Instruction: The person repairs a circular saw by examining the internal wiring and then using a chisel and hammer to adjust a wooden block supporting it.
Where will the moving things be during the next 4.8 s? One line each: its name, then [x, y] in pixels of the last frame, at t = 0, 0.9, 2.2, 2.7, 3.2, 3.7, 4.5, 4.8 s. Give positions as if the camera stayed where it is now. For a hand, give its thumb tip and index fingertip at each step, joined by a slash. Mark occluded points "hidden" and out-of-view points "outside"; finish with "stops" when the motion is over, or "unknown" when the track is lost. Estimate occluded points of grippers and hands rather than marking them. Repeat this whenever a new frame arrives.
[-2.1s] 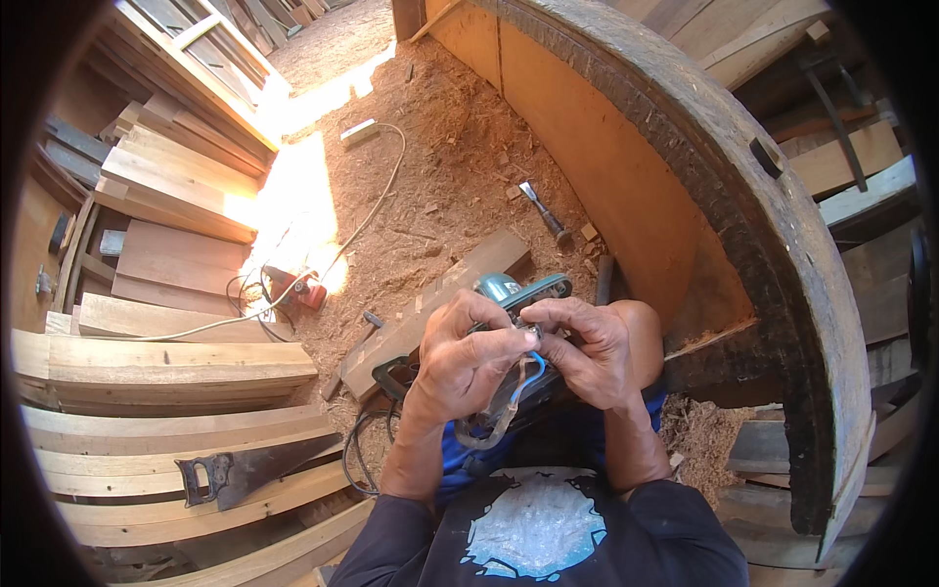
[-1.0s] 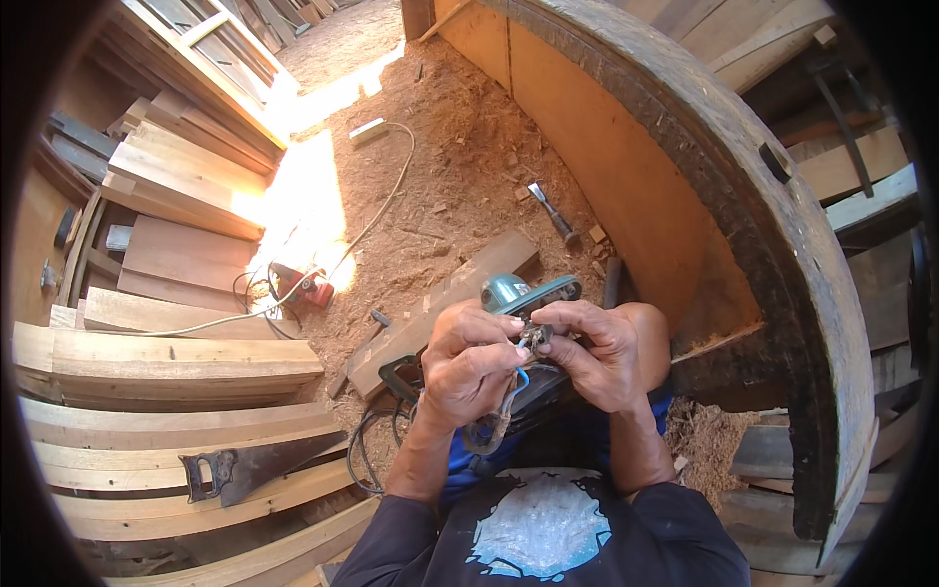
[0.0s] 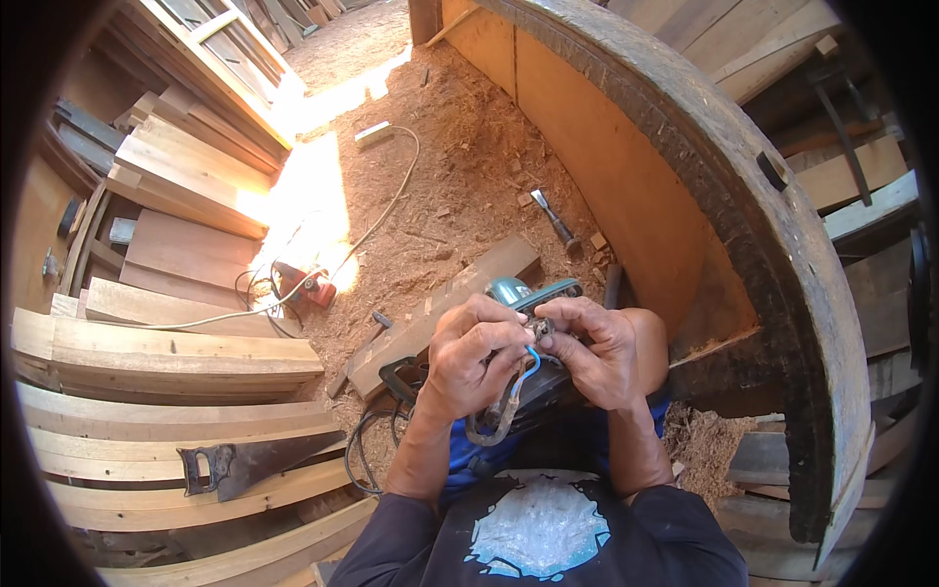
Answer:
left hand: [530, 345]/[526, 335] [496, 355]/[488, 327] [423, 355]/[421, 342] [424, 355]/[417, 331] [419, 348]/[414, 318] [418, 348]/[418, 325] [423, 324]/[425, 310] [418, 321]/[423, 313]
right hand: [541, 342]/[538, 312] [540, 328]/[538, 302] [542, 309]/[542, 300] stops

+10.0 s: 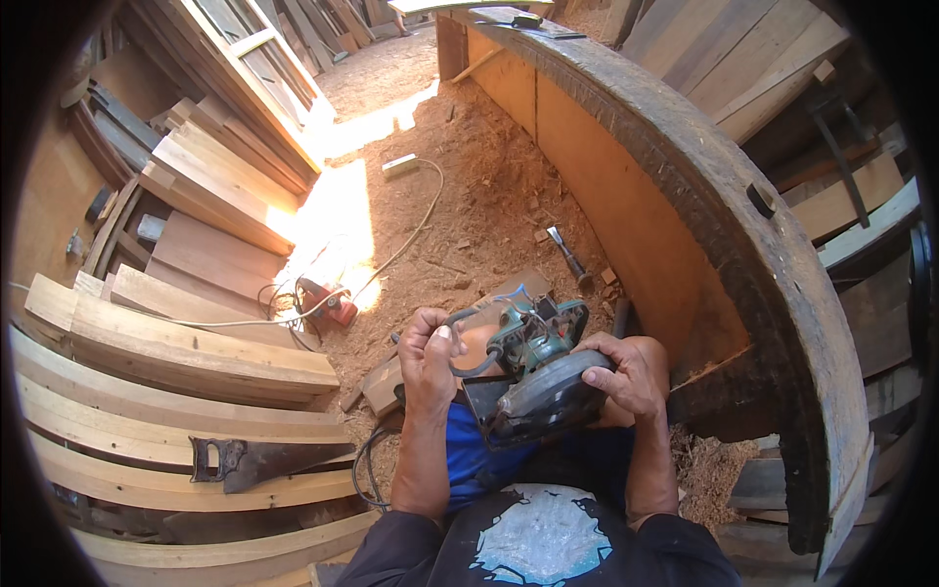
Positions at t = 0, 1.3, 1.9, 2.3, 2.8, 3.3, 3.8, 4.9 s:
left hand: [444, 326]/[453, 324] [444, 332]/[457, 332] [460, 310]/[475, 310] [471, 315]/[487, 318] [489, 325]/[490, 316] [494, 334]/[496, 327] [494, 317]/[493, 308] [494, 326]/[503, 319]
right hand: [583, 380]/[577, 360] [578, 376]/[577, 363] [596, 361]/[599, 346] [514, 324]/[507, 294] [507, 313]/[510, 304] [504, 317]/[515, 320] [509, 310]/[511, 305] [519, 311]/[509, 305]

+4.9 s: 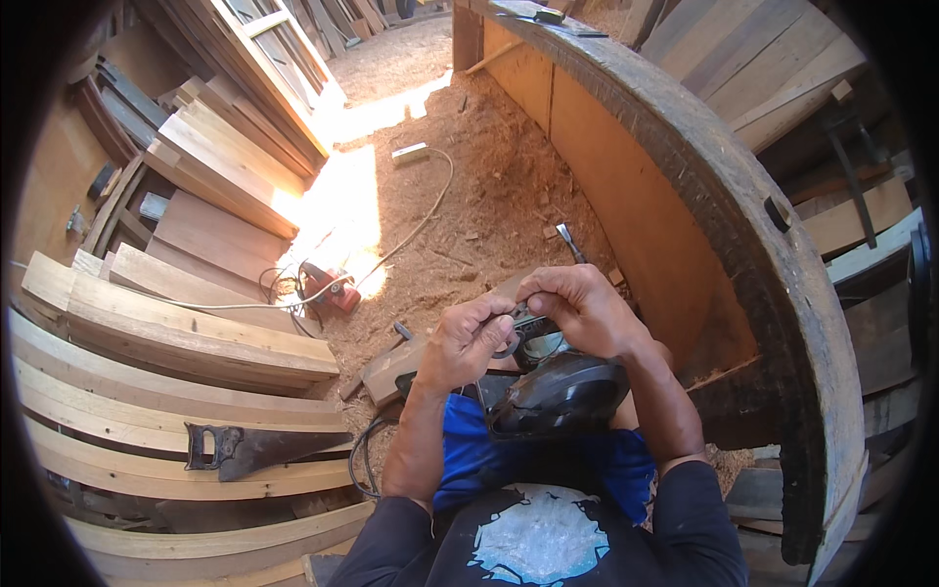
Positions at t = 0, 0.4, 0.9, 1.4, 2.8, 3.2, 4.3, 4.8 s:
right hand: [534, 309]/[524, 302] [520, 311]/[521, 300] [532, 292]/[520, 282] [535, 311]/[528, 301] [530, 318]/[524, 308] [531, 312]/[527, 310] [535, 296]/[535, 293] [532, 302]/[535, 300]

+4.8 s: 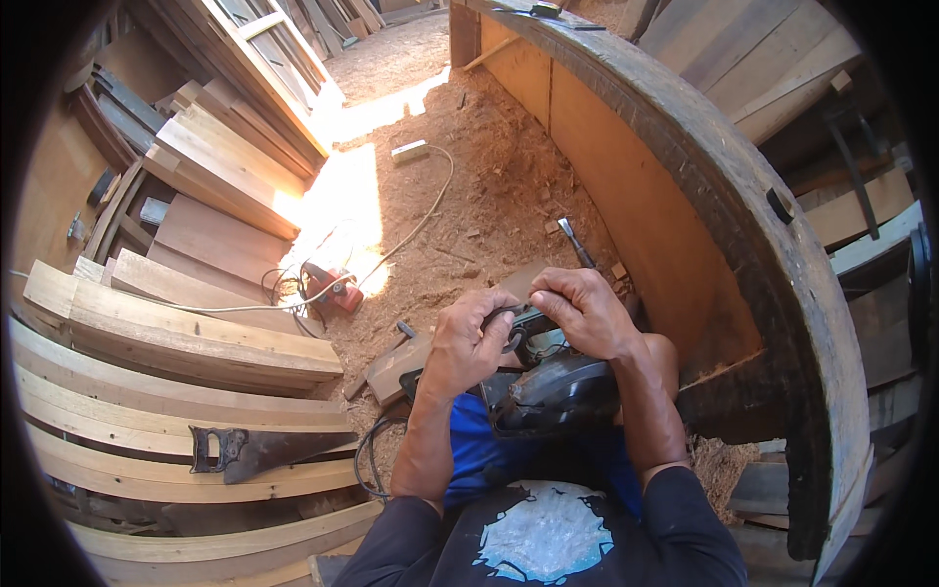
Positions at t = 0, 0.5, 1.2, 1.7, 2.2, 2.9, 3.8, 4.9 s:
left hand: [506, 317]/[512, 305] [505, 322]/[516, 319] [504, 311]/[518, 311] [513, 309]/[521, 313] [524, 300]/[523, 288] [529, 344]/[543, 327] [522, 342]/[537, 323] [524, 338]/[538, 320]
right hand: [535, 298]/[537, 296] [535, 308]/[527, 309] [526, 307]/[520, 298] [534, 306]/[533, 298] [541, 298]/[544, 294] [561, 289]/[563, 291] [583, 337]/[572, 326] [568, 335]/[563, 332]

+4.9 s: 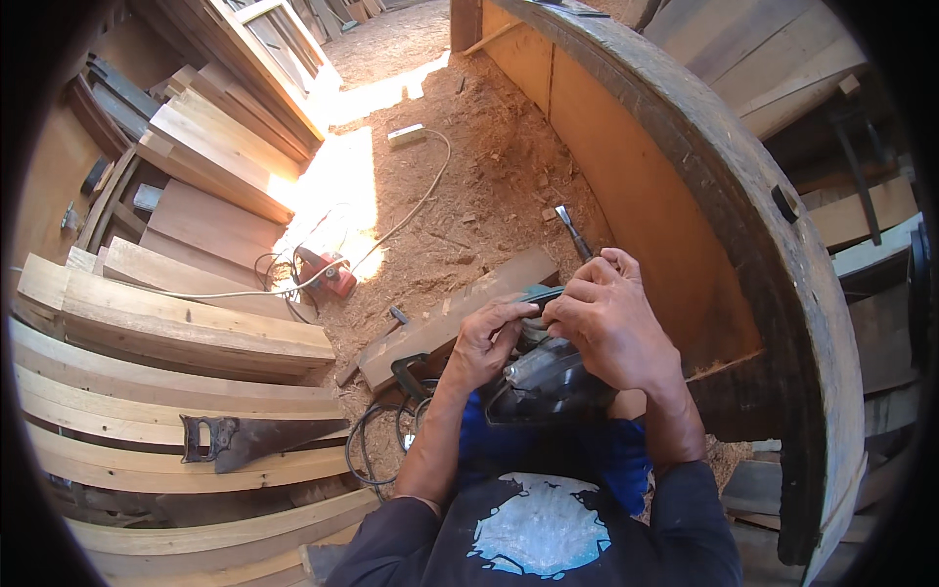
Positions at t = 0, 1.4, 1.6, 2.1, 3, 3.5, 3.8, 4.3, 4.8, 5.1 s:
teal circular saw: [550, 367] [562, 351] [568, 356] [551, 357] [558, 358] [550, 357] stops
left hand: [517, 327]/[532, 309] [525, 350]/[516, 287] [555, 329]/[552, 283] [501, 283]/[513, 282] [505, 287]/[502, 276] [481, 300]/[477, 298] [468, 302]/[473, 299] [464, 307]/[476, 309] [462, 308]/[476, 301] [472, 306]/[483, 305]
right hand: [562, 327]/[557, 324] [613, 324]/[601, 301] [590, 311]/[585, 292] [562, 274]/[563, 280] [550, 281]/[549, 285] [590, 271]/[581, 266] [614, 301]/[604, 297] [614, 322]/[598, 322] [628, 296]/[618, 293] [629, 343]/[603, 336]

